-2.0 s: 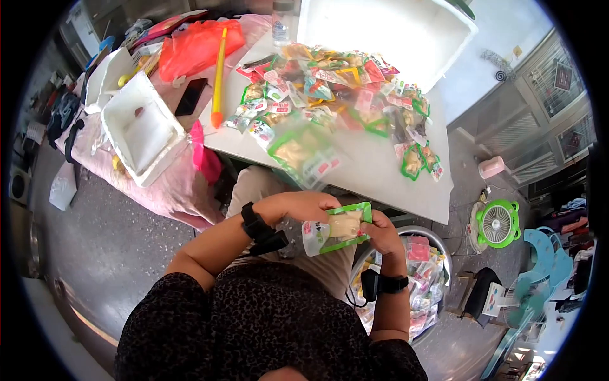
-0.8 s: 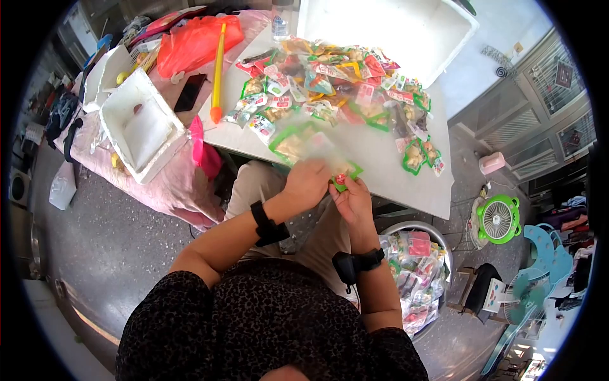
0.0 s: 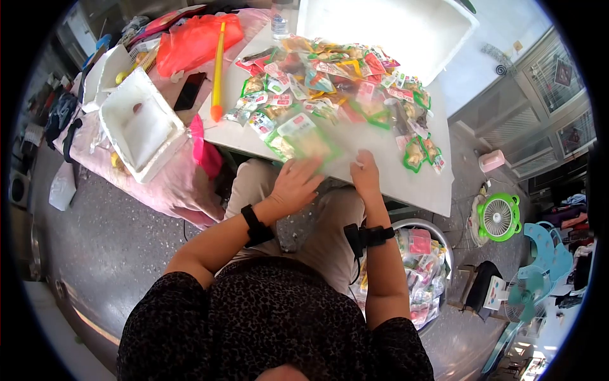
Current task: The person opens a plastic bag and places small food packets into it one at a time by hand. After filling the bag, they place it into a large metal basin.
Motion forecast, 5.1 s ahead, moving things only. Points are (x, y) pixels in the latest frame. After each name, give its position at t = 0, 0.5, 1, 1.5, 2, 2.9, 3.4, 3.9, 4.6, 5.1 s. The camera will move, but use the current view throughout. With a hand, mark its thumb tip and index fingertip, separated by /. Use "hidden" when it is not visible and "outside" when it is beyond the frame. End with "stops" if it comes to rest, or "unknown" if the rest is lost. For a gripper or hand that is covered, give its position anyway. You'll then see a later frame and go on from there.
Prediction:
clear plastic bag with green packets: (306, 143) (312, 144) (355, 174) (351, 220) (420, 264) (418, 297) hidden hidden hidden hidden
clear plastic zip bag: hidden hidden hidden hidden hidden hidden hidden hidden (143, 140) (161, 130)
left hand: (313, 187)/(320, 176) (309, 154)/(316, 147) (332, 148)/(338, 147) (341, 203)/(347, 202) (277, 192)/(279, 190) (269, 186)/(271, 185) (204, 156)/(202, 150) (153, 151)/(150, 142) (149, 148)/(144, 149) (177, 145)/(176, 149)
right hand: (351, 162)/(352, 157) (348, 161)/(348, 150) (397, 178)/(396, 176) (370, 227)/(370, 219) (430, 278)/(430, 279) (424, 308)/(424, 308) (389, 220)/(390, 217) (335, 207)/(337, 199) (335, 207)/(337, 200) (331, 199)/(333, 193)

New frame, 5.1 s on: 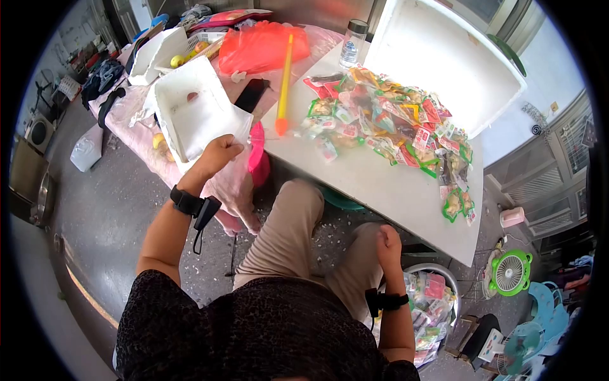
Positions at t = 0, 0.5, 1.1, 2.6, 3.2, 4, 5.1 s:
clear plastic zip bag: (226, 129) (320, 177) (333, 160) (366, 175) (362, 175) (372, 181) (379, 187)
yellow-edged food packet: hidden hidden hidden (428, 214) (432, 218) (441, 235) (429, 223)
left hand: (242, 148)/(238, 152) (338, 208)/(330, 210) (351, 182)/(351, 178) (382, 197)/(383, 194) (385, 198)/(388, 192) (393, 212)/(400, 204) (394, 215)/(396, 211)
right hand: (378, 235)/(381, 229) (340, 200)/(336, 200) (382, 165)/(386, 161) (424, 233)/(424, 225) (427, 225)/(427, 218) (433, 239)/(433, 229) (416, 228)/(418, 218)

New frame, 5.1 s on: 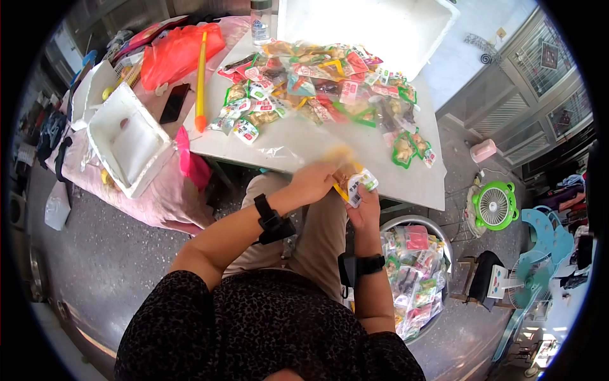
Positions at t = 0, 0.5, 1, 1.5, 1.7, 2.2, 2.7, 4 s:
yellow-edged food packet: (348, 175) (322, 163) (305, 139) stops
yellow-edged food packet: hidden hidden hidden hidden (293, 90) (328, 126) (377, 182) (332, 167)
left hand: (329, 177)/(332, 172) (330, 183)/(334, 178) (330, 175)/(332, 168) (275, 111)/(279, 108) (286, 96)/(285, 95) (337, 143)/(340, 146) (336, 186)/(332, 176) (339, 175)/(338, 171)
right hand: (361, 185)/(362, 174) (344, 180)/(340, 180) (338, 164)/(337, 160) (361, 165)/(362, 161) (365, 164)/(365, 161) (355, 156)/(350, 146) (387, 192)/(388, 183) (346, 170)/(341, 160)

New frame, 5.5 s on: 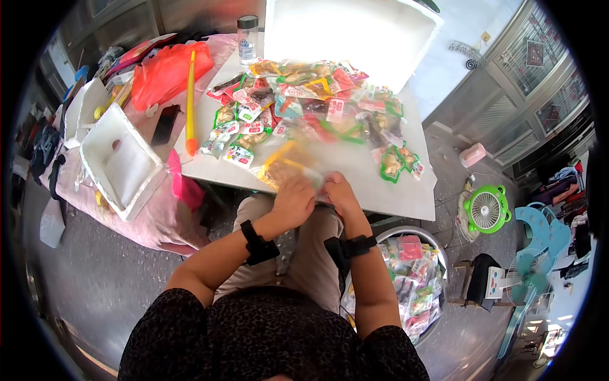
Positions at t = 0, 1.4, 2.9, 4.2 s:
yellow-edged food packet: (315, 87) (310, 84) (326, 210) (349, 201)
left hand: (312, 201)/(312, 195) (306, 212)/(304, 196) (303, 210)/(304, 207) (314, 196)/(311, 196)
right hand: (326, 185)/(323, 181) (314, 99)/(317, 92) (364, 216)/(365, 206) (366, 207)/(364, 198)

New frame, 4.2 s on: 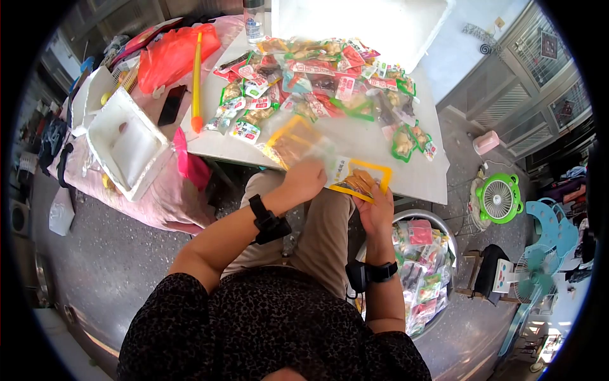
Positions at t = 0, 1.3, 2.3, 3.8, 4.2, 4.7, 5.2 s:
clear plastic zip bag: (300, 148) (298, 143) (362, 205) (409, 303) hidden hidden hidden
yellow-edged food packet: (357, 177) (305, 138) hidden hidden hidden hidden hidden
left hand: (322, 172)/(318, 172) (315, 189)/(321, 176) (360, 185)/(370, 179) (267, 194)/(272, 186) (219, 182)/(218, 170) (141, 162)/(136, 155) (134, 157)/(131, 160)
right hand: (376, 185)/(374, 175) (349, 162)/(350, 155) (392, 201)/(395, 197) (423, 311)/(423, 311) (400, 251)/(400, 248) (334, 213)/(334, 207) (332, 214)/(331, 208)

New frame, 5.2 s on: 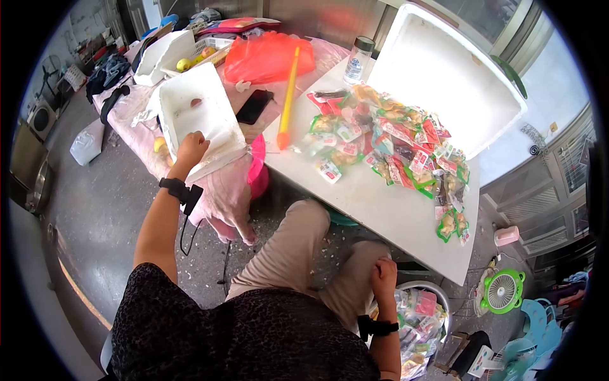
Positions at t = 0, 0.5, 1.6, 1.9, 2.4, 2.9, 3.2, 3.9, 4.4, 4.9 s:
clear plastic zip bag: (205, 141) (285, 166) (331, 192) (339, 190) (359, 184) (359, 188) (363, 190) (360, 187) (360, 188) (359, 197)
green food packet with pale pieces: (446, 224) (446, 224) (446, 224) (446, 224) (446, 219) (434, 230) (418, 225) (379, 266) (404, 246) (393, 236)
left hand: (207, 140)/(202, 142) (295, 170)/(293, 175) (343, 204)/(342, 201) (352, 218)/(360, 206) (355, 208)/(358, 203) (361, 213)/(361, 209) (370, 216)/(370, 206) (372, 269)/(374, 262) (371, 212)/(366, 206) (372, 220)/(370, 218)
right hand: (376, 268)/(378, 263) (375, 236)/(375, 231) (364, 209)/(360, 211) (368, 210)/(364, 213) (440, 225)/(451, 223) (444, 241)/(444, 237) (426, 241)/(426, 235) (399, 267)/(397, 257) (418, 254)/(418, 249) (409, 242)/(408, 239)

